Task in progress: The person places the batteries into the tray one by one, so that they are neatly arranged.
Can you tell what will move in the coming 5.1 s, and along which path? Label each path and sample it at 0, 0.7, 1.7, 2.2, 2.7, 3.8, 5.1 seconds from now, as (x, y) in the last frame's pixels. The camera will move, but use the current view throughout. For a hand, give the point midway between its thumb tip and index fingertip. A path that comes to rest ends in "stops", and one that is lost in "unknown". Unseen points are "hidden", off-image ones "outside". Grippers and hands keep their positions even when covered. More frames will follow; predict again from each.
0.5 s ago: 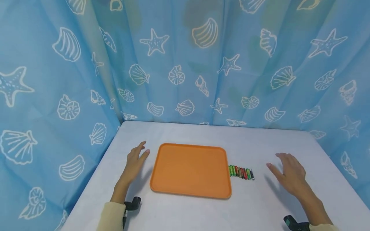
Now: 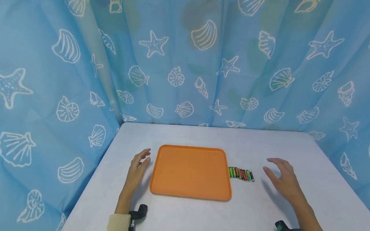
black battery: (252, 176) (252, 176) (252, 176) (252, 173) (254, 171) (235, 162) (198, 168)
left hand: (154, 152) (156, 159) (159, 163) stops
right hand: (266, 161) (255, 166) (250, 172) (251, 171) (252, 169) (234, 163) (199, 168)

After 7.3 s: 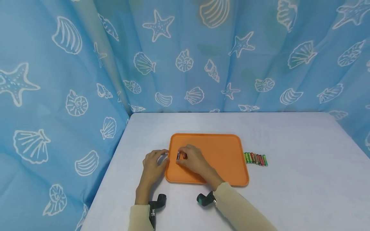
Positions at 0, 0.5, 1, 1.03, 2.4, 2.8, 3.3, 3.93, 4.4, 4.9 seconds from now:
black battery: (179, 156) (173, 156) stops
green battery: (265, 160) (265, 160) (265, 160) (265, 160) (265, 160) (265, 160) (266, 160) (266, 160) (269, 158) (262, 153)
right hand: (181, 156) (176, 157) (174, 157) (174, 157) (246, 152) (262, 155) (264, 159) (265, 159) (267, 156) (260, 152)

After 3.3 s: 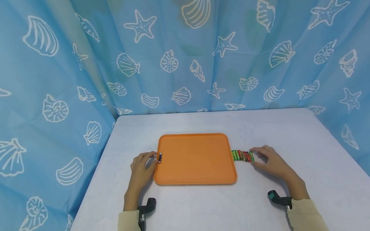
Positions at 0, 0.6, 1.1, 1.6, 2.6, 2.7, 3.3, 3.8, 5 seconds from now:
green battery: (252, 157) (252, 157) (254, 154) (247, 150) (218, 156) (214, 157) (204, 162) (197, 163) (190, 164)
right hand: (250, 156) (251, 156) (253, 152) (246, 149) (219, 156) (215, 157) (204, 162) (198, 163) (192, 164)

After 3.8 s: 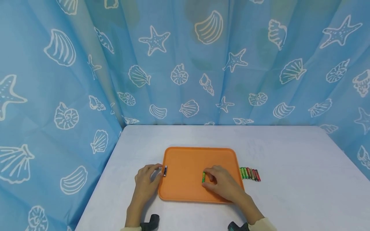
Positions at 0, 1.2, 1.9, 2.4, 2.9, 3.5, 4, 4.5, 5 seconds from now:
green battery: (204, 178) (197, 178) (188, 177) (186, 177) (182, 175) (177, 173) (172, 170) (168, 170) (168, 169)
right hand: (205, 178) (198, 178) (189, 177) (188, 177) (185, 175) (180, 173) (175, 169) (172, 169) (171, 169)

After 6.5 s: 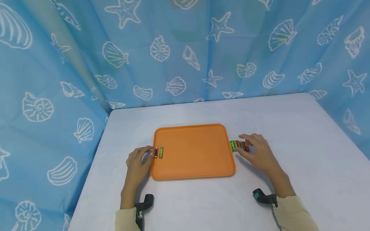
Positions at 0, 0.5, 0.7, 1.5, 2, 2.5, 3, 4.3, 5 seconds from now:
red and black battery: (247, 146) (247, 146) (247, 146) (248, 147) (245, 143) (238, 141) (227, 139) (196, 139) (182, 142)
right hand: (238, 143) (246, 146) (247, 146) (248, 146) (245, 143) (237, 142) (228, 140) (197, 139) (184, 141)

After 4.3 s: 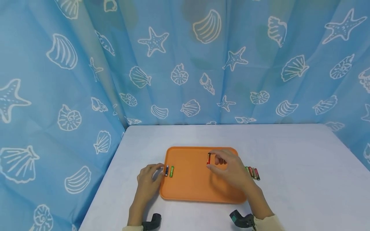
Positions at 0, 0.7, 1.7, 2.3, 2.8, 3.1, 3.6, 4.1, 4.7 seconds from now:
red and black battery: (209, 158) (195, 160) (177, 168) (175, 171) stops
right hand: (210, 159) (196, 159) (179, 167) (178, 170) (180, 168) (185, 168) (208, 171) (233, 174) (256, 172)

